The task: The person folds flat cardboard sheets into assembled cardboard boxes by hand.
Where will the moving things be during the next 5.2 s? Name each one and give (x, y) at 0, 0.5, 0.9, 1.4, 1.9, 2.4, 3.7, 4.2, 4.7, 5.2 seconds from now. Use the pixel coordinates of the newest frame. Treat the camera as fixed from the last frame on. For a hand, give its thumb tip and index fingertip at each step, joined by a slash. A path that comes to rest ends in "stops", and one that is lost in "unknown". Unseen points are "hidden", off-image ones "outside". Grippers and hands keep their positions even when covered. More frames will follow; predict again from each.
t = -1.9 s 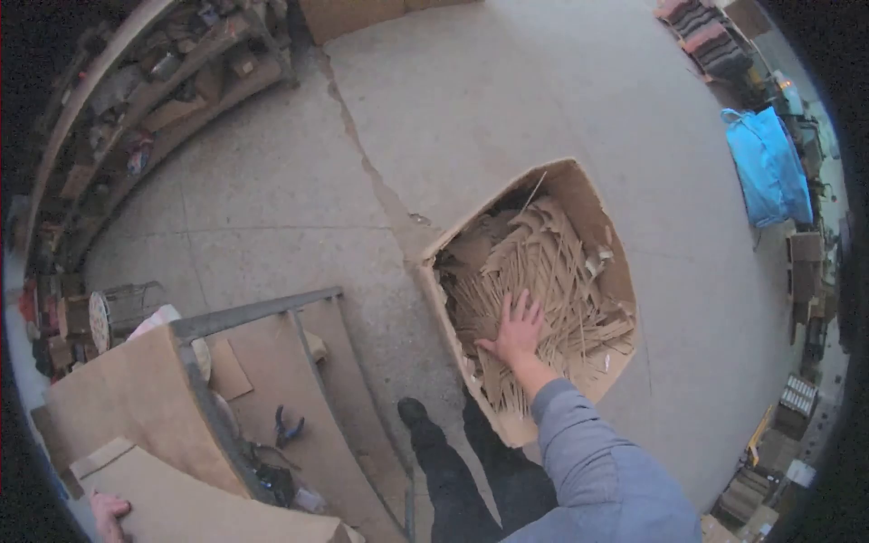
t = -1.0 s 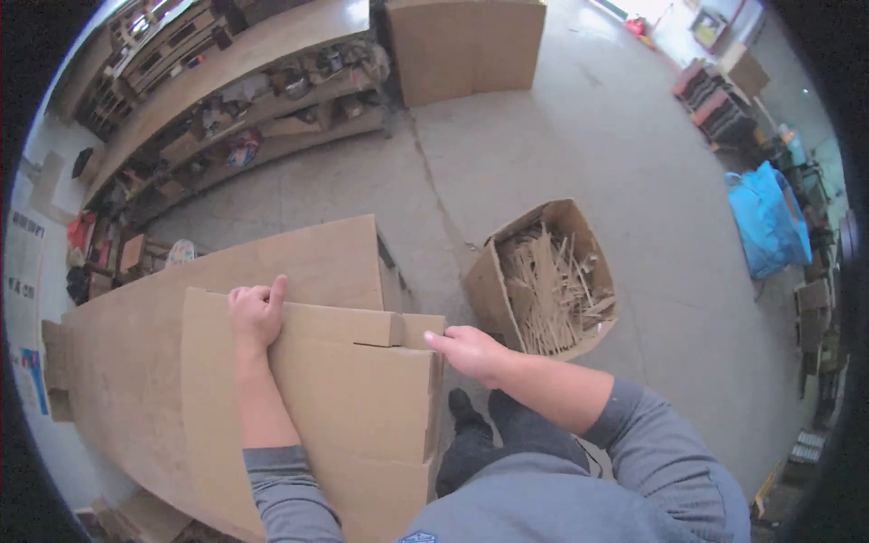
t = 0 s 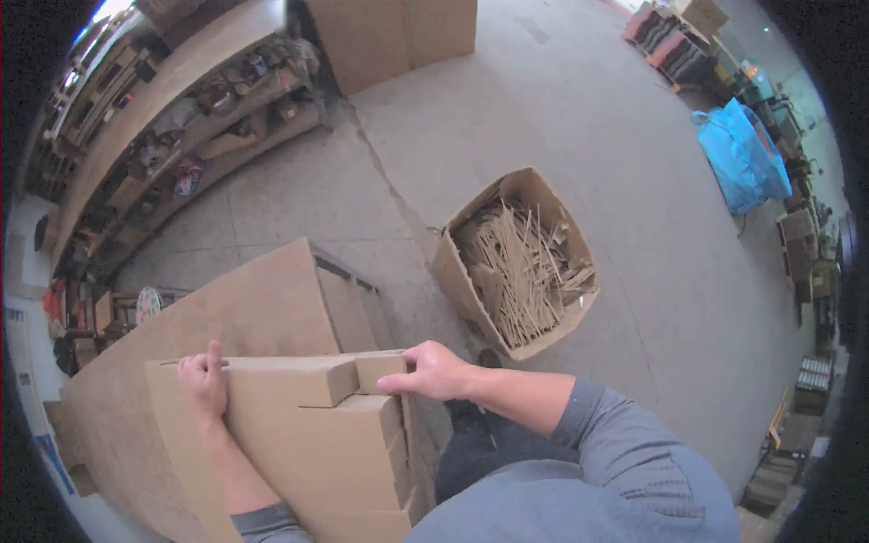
L-shaped cardboard offcut: (384, 372) (570, 343) (538, 275) (538, 275) (538, 275) (538, 275) hidden hidden hidden hidden
L-shaped cardboard offcut: hidden hidden (381, 370) (381, 369) (381, 368) (380, 371) (489, 251) stops
L-shaped cardboard offcut: hidden hidden hidden hidden hidden hidden (386, 364) (387, 364) (384, 365) (483, 390)
right hand: (383, 385)/(394, 384) (575, 355)/(567, 333) (456, 353)/(463, 337) (374, 382)/(387, 379) (375, 378)/(387, 379) (380, 383)/(398, 378) (380, 374)/(393, 372) (398, 378)/(406, 388) (383, 378)/(394, 379) (479, 402)/(487, 403)

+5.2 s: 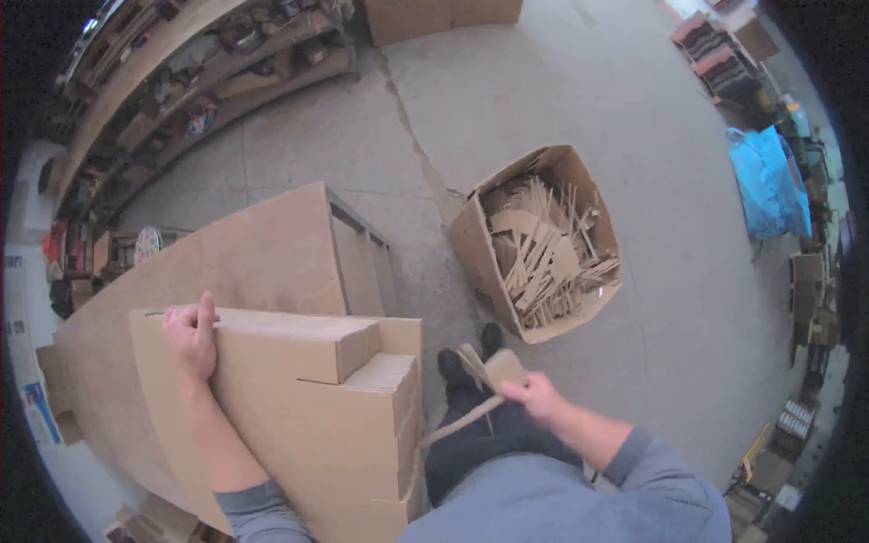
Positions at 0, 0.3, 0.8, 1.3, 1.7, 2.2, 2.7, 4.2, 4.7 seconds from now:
stack of flat cardboard sheets: (278, 428) (279, 428) (281, 428) (279, 421) (269, 418) (290, 426) (295, 453) (280, 456) (269, 454)
L-shaped cardboard offcut: (500, 375) (606, 297) (546, 233) hidden hidden hidden hidden hidden hidden
L-shaped cardboard offcut: (401, 337) (401, 337) (400, 335) (403, 335) (457, 337) (583, 298) hidden hidden hidden
left hand: (204, 301)/(215, 329) (205, 294)/(214, 323) (204, 294)/(214, 325) (203, 298)/(216, 324) (208, 300)/(202, 342) (199, 306)/(202, 315) outside (439, 535)/outside (448, 499)/(440, 500)
right hand: (493, 387)/(499, 388) (601, 306)/(600, 293) (393, 344)/(406, 348) (394, 350)/(402, 349) (447, 360)/(458, 360) (576, 299)/(578, 299) (483, 323)/(471, 312) (371, 350)/(378, 353) (352, 318)/(344, 322)

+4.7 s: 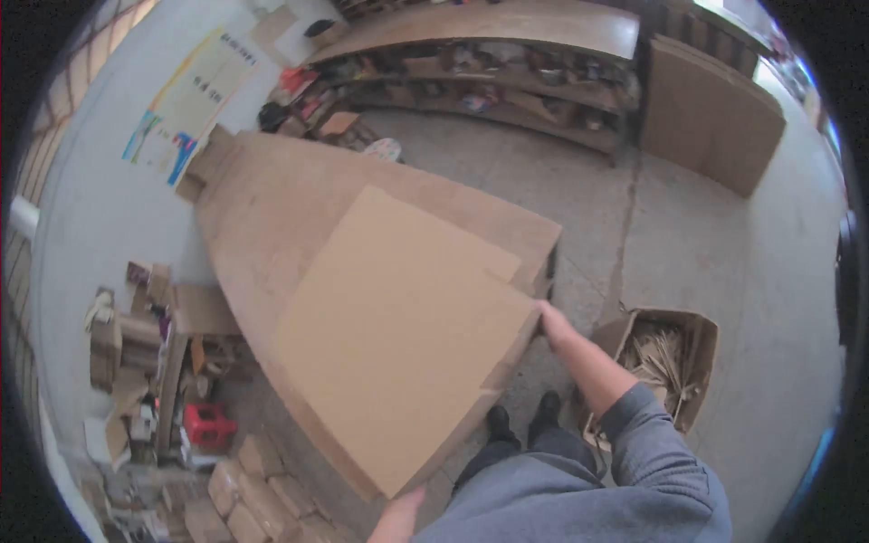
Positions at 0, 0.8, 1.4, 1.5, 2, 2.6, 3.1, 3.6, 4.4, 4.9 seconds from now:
stack of flat cardboard sheets: (401, 333) (421, 335) (401, 332) (388, 337) (377, 372) (401, 373) (420, 361) stops
left hand: (461, 463)/(443, 467) (291, 390)/(310, 388) (323, 343)/(329, 337) (312, 358)/(318, 345) (319, 440)/(311, 442) (445, 496)/(457, 499) (296, 449)/(299, 443) (402, 308)/(391, 278) (424, 313)/(407, 281) (423, 315)/(407, 282)
right hand: (524, 310)/(514, 310) (548, 341)/(536, 350) (477, 413)/(464, 403) (487, 402)/(471, 392) (494, 343)/(476, 332) (547, 312)/(531, 334) (542, 362)/(530, 376) (497, 418)/(485, 423) stops

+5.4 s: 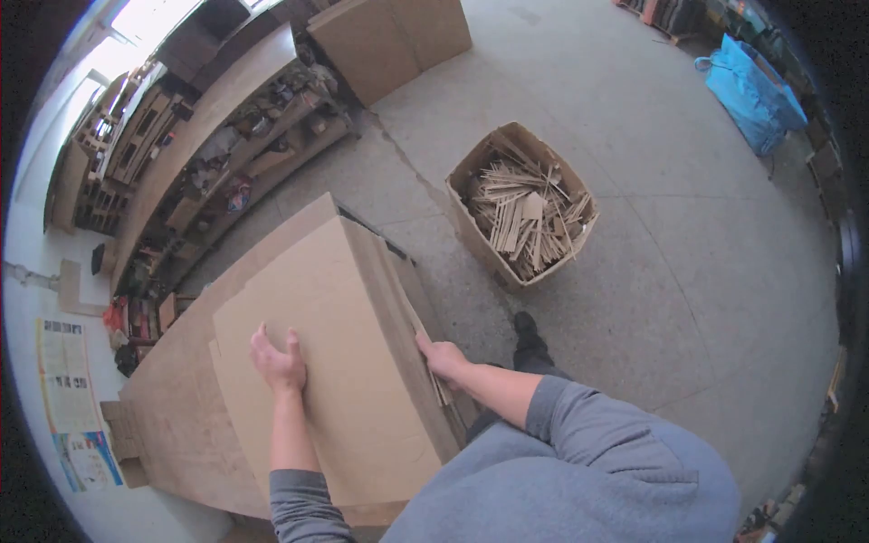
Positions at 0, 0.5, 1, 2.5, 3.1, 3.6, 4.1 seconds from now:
bundle of thin cardboard strips: (426, 350) (427, 347) (425, 348) (426, 352) (437, 333) (525, 280) (520, 196)
right hand: (418, 333)/(423, 359) (412, 347)/(426, 356) (407, 335)/(422, 356) (406, 338)/(408, 355) (428, 322)/(440, 340) (521, 296)/(527, 309) (481, 268)/(486, 272)

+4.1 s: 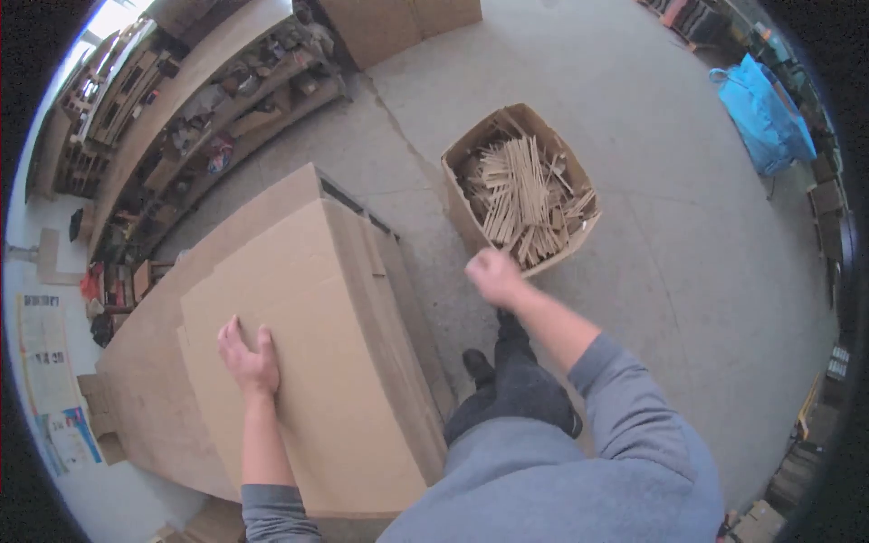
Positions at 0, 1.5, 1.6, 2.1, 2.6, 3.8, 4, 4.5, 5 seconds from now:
right hand: (477, 266)/(482, 269) (372, 338)/(394, 360) (372, 341)/(400, 354) (382, 323)/(388, 347) (400, 317)/(409, 344) (388, 320)/(388, 351) (380, 326)/(412, 341) (362, 341)/(405, 338) (386, 319)/(388, 346)

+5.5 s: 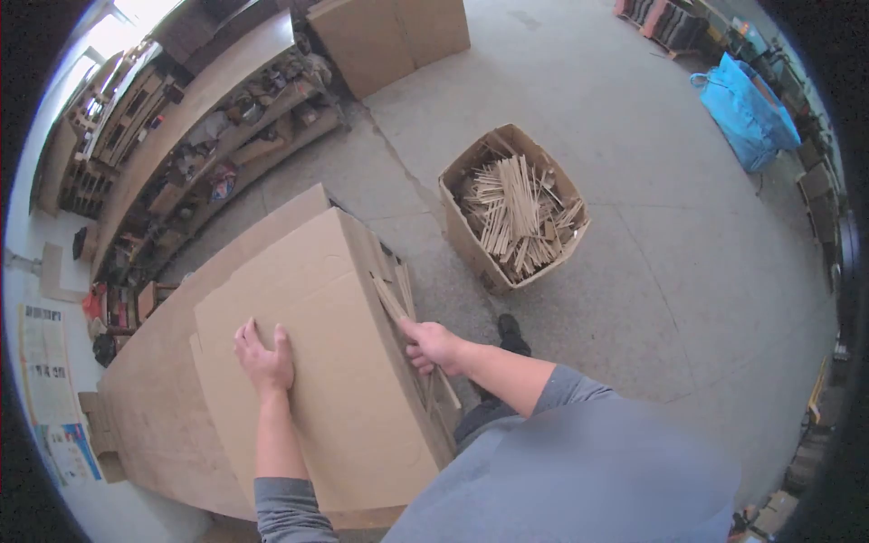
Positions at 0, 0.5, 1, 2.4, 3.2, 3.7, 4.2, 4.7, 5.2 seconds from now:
bundle of thin cardboard strips: (414, 337) (519, 230) (516, 204) stops
bundle of thin cardboard strips: hidden hidden hidden (413, 364) (414, 341) (411, 346) stops
right hand: (402, 315)/(415, 336) (515, 248)/(519, 264) (421, 388)/(426, 387) (377, 359)/(416, 358) (402, 317)/(405, 347) (378, 342)/(409, 347) (387, 324)/(395, 358) (370, 354)/(394, 350) (373, 355)/(391, 354)

